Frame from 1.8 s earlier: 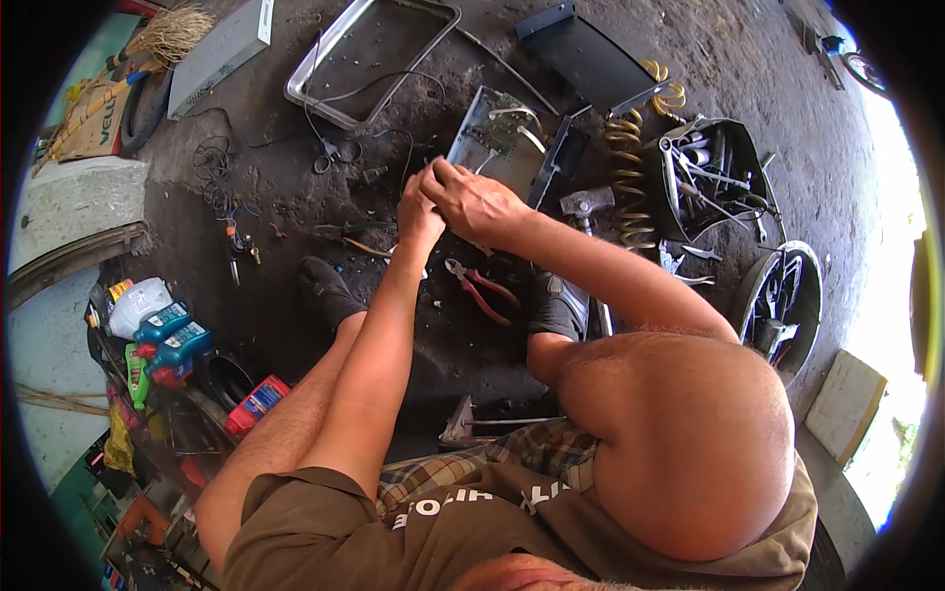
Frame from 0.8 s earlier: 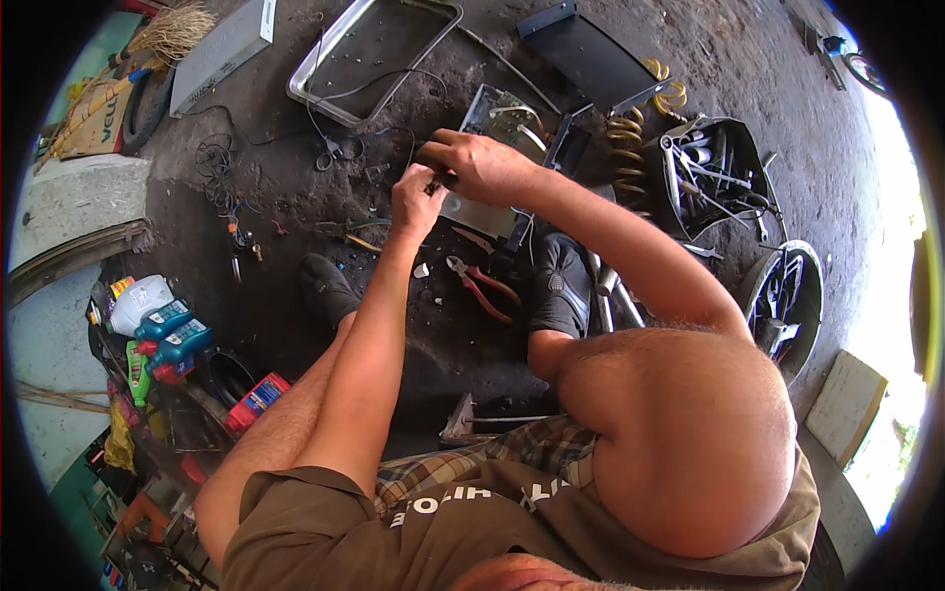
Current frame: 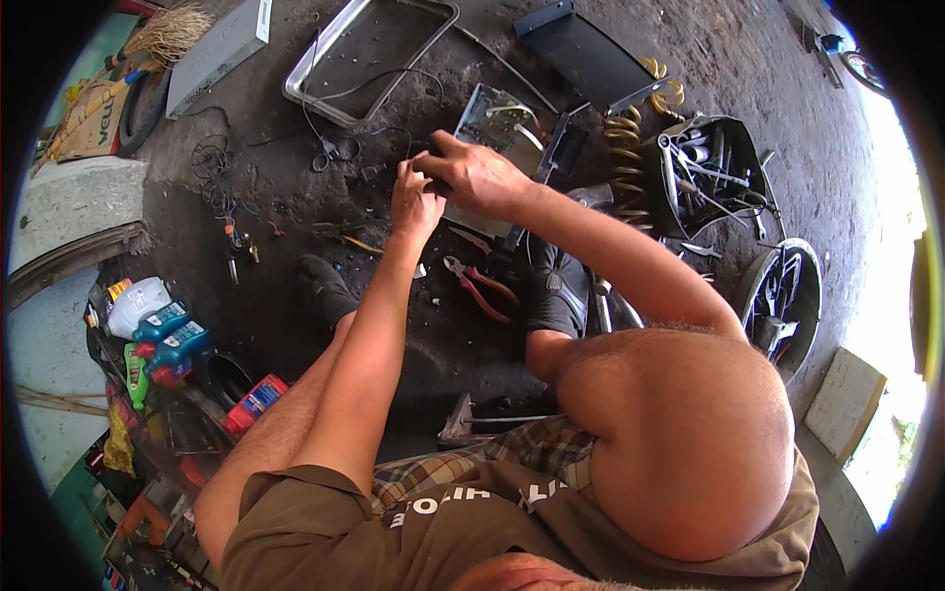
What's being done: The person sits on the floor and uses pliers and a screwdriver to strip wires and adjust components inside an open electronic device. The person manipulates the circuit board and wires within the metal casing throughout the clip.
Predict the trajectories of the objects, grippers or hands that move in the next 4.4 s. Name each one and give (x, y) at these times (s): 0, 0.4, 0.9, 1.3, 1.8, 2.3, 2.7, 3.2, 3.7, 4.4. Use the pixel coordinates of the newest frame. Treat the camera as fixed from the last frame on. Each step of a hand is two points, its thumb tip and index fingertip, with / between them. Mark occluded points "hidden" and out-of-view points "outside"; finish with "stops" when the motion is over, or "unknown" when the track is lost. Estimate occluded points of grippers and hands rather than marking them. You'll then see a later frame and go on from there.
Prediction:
red-handled screwdriver: (433, 176) (434, 177) (435, 179) (433, 177) (441, 162) (446, 169) (495, 164) (589, 174) (589, 168) (546, 196)
small brown circuit board: hidden hidden hidden hidden hidden hidden (472, 188) (472, 188) (491, 187) (465, 164)
left hand: (441, 187)/(439, 174) (439, 187)/(433, 182) (443, 191)/(436, 173) (437, 191)/(438, 172) (446, 192)/(442, 179) (450, 194)/(445, 180) (452, 191)/(446, 181) (368, 81)/(358, 72) (467, 194)/(490, 166) (447, 174)/(461, 146)
right hand: (432, 187)/(419, 167) (435, 195)/(413, 177) (434, 197)/(430, 171) (442, 195)/(432, 168) (446, 180)/(439, 164) (454, 186)/(449, 167) (480, 178)/(482, 166) (559, 188)/(565, 183) (568, 178)/(569, 186) (539, 216)/(544, 215)

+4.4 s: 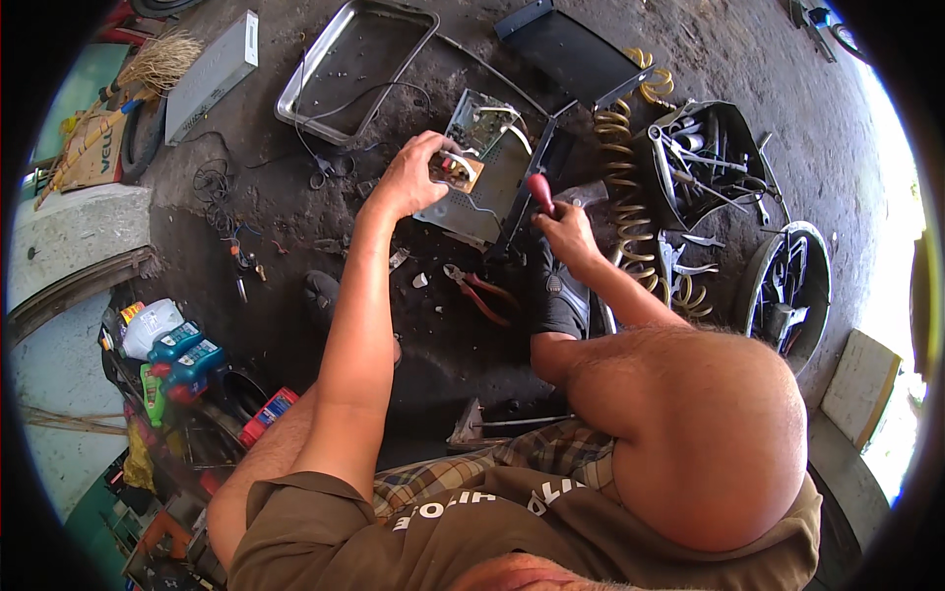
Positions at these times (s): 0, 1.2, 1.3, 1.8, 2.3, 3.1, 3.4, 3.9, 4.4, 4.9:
open metal electronic device casing: (495, 170) (492, 169) (492, 168) (478, 190) (439, 221) (450, 206) (445, 189) (424, 159) (417, 152) (409, 155)
red-handled screwdriver: (542, 197) (546, 176) (545, 174) (542, 162) (449, 116) (608, 144) (628, 119) (506, 175) (444, 191) (434, 193)
small brown circuit board: (456, 171) (467, 217) (467, 80) stops
left hand: (440, 183)/(451, 153) (438, 225)/(458, 185) (447, 194)/(449, 156) (424, 137)/(417, 149) (364, 182)/(366, 132) (375, 195)/(384, 165) (342, 205)/(353, 173) (342, 198)/(334, 153) (336, 202)/(324, 158) (332, 206)/(320, 162)
right hand: (536, 217)/(541, 215) (516, 193)/(545, 195) (515, 192)/(546, 192) (518, 186)/(539, 170) (457, 164)/(453, 130) (618, 120)/(608, 134) (661, 125)/(641, 120) (533, 189)/(546, 171) (464, 214)/(465, 182) (455, 213)/(450, 181)

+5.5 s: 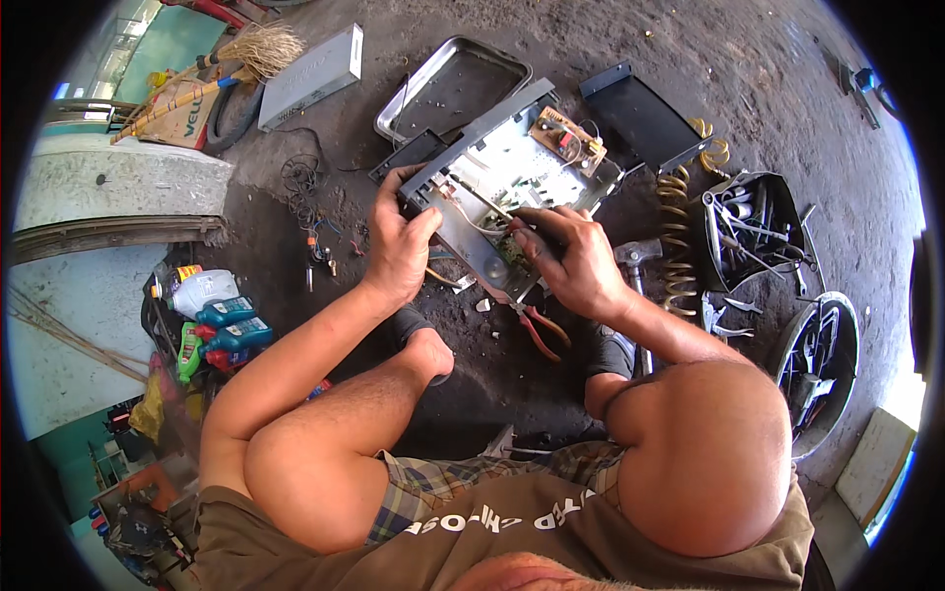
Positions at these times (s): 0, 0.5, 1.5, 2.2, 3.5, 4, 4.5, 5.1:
open metal electronic device casing: (511, 186) (510, 183) (499, 210) (499, 211) (483, 224) (487, 238) (493, 227) (495, 225)
red-handled screwdriver: (517, 223) (516, 223) (516, 246) (518, 244) (508, 256) (519, 235) (539, 200) (551, 196)
left hand: (434, 214)/(433, 175) (439, 211)/(435, 177) (466, 216)/(449, 186) (467, 215)/(452, 187) (450, 220)/(449, 195) (454, 225)/(454, 201) (469, 199)/(465, 172) (474, 206)/(483, 163)
right hand: (522, 239)/(521, 214) (522, 243)/(519, 215) (532, 263)/(513, 235) (532, 262)/(515, 235) (511, 274)/(506, 255) (540, 253)/(523, 228) (547, 210)/(558, 196) (571, 197)/(574, 192)

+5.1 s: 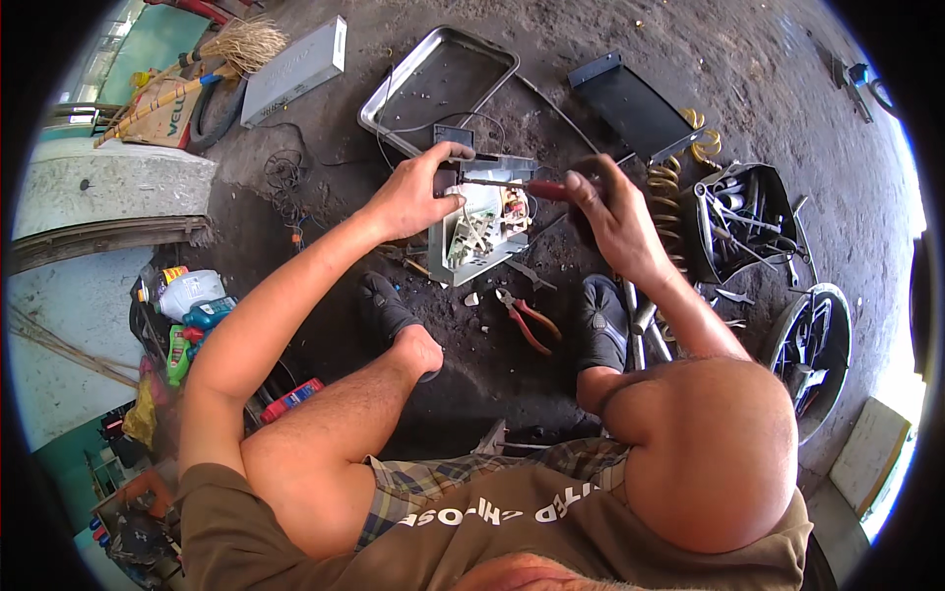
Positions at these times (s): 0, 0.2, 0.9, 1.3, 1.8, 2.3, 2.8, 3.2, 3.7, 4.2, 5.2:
open metal electronic device casing: (483, 219) (484, 218) (481, 215) (481, 214) (483, 212) (480, 204) (471, 199) (465, 197) (473, 197) (458, 204) (486, 218)
red-handled screwdriver: (540, 189) (540, 183) (538, 185) (541, 187) (539, 187) (535, 172) (522, 161) hidden hidden hidden (561, 254)
left hand: (461, 200)/(469, 155) (461, 200)/(471, 154) (472, 188)/(463, 152) (472, 182)/(470, 144) (465, 177)/(470, 144) (453, 168)/(458, 149) (429, 156)/(431, 147) (430, 149)/(422, 141) (431, 81)/(418, 81) (485, 112)/(471, 91) (457, 184)/(453, 142)
right hand: (562, 189)/(565, 184) (565, 195)/(570, 184) (560, 196)/(562, 180) (558, 198)/(558, 181) (554, 199)/(550, 183) (550, 186)/(551, 168) (539, 174)/(544, 155) (500, 238)/(505, 225) (501, 265)/(491, 246) (493, 267)/(484, 255) (554, 257)/(553, 230)

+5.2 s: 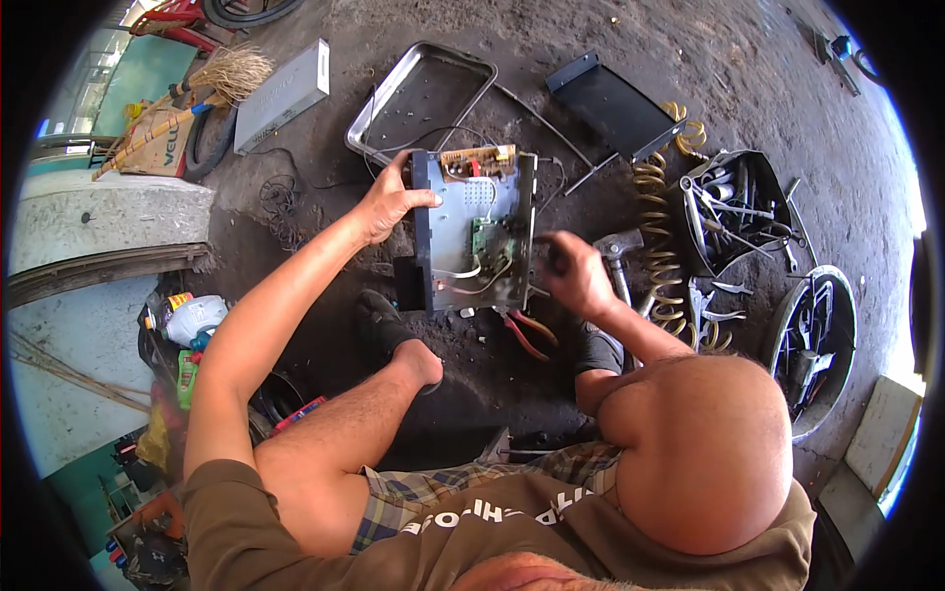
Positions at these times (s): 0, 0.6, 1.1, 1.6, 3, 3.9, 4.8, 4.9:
open metal electronic device casing: (472, 230) (483, 211) (488, 211) (491, 211) (499, 214) stops
red-handled screwdriver: (549, 260) (540, 195) (520, 212) (518, 215) (540, 214) (543, 218) stops
left hand: (440, 200)/(436, 159) (458, 179)/(435, 152) (470, 182)/(447, 159) (469, 180)/(445, 159) (481, 187)/(454, 162) (488, 191)/(463, 163) stops
right hand: (543, 264)/(540, 237) (561, 202)/(559, 196) (537, 236)/(531, 202) (532, 244)/(520, 204) (553, 214)/(537, 208) (551, 232)/(537, 199) (564, 222)/(546, 206) (567, 228)/(546, 209)

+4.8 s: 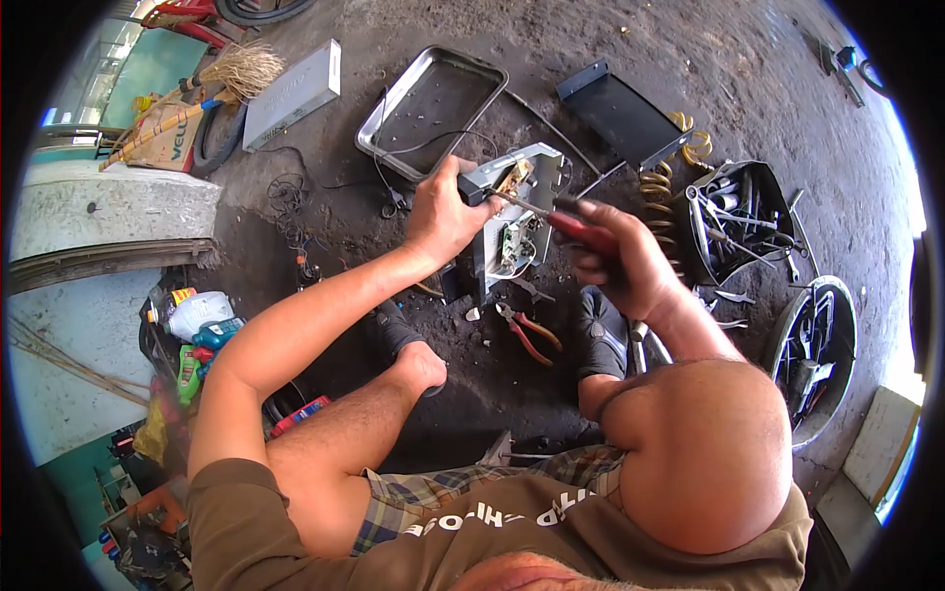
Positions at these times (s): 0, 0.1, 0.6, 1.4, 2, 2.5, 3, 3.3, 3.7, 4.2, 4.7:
red-handled screwdriver: (561, 223) (556, 223) (550, 226) (554, 229) (551, 222) (557, 217) (554, 205) (547, 202) (549, 198) (547, 209) (549, 209)
right hand: (573, 227)/(555, 211) (575, 233)/(555, 215) (562, 237)/(553, 209) (563, 244)/(560, 225) (565, 243)/(557, 216) (575, 227)/(568, 208) stops

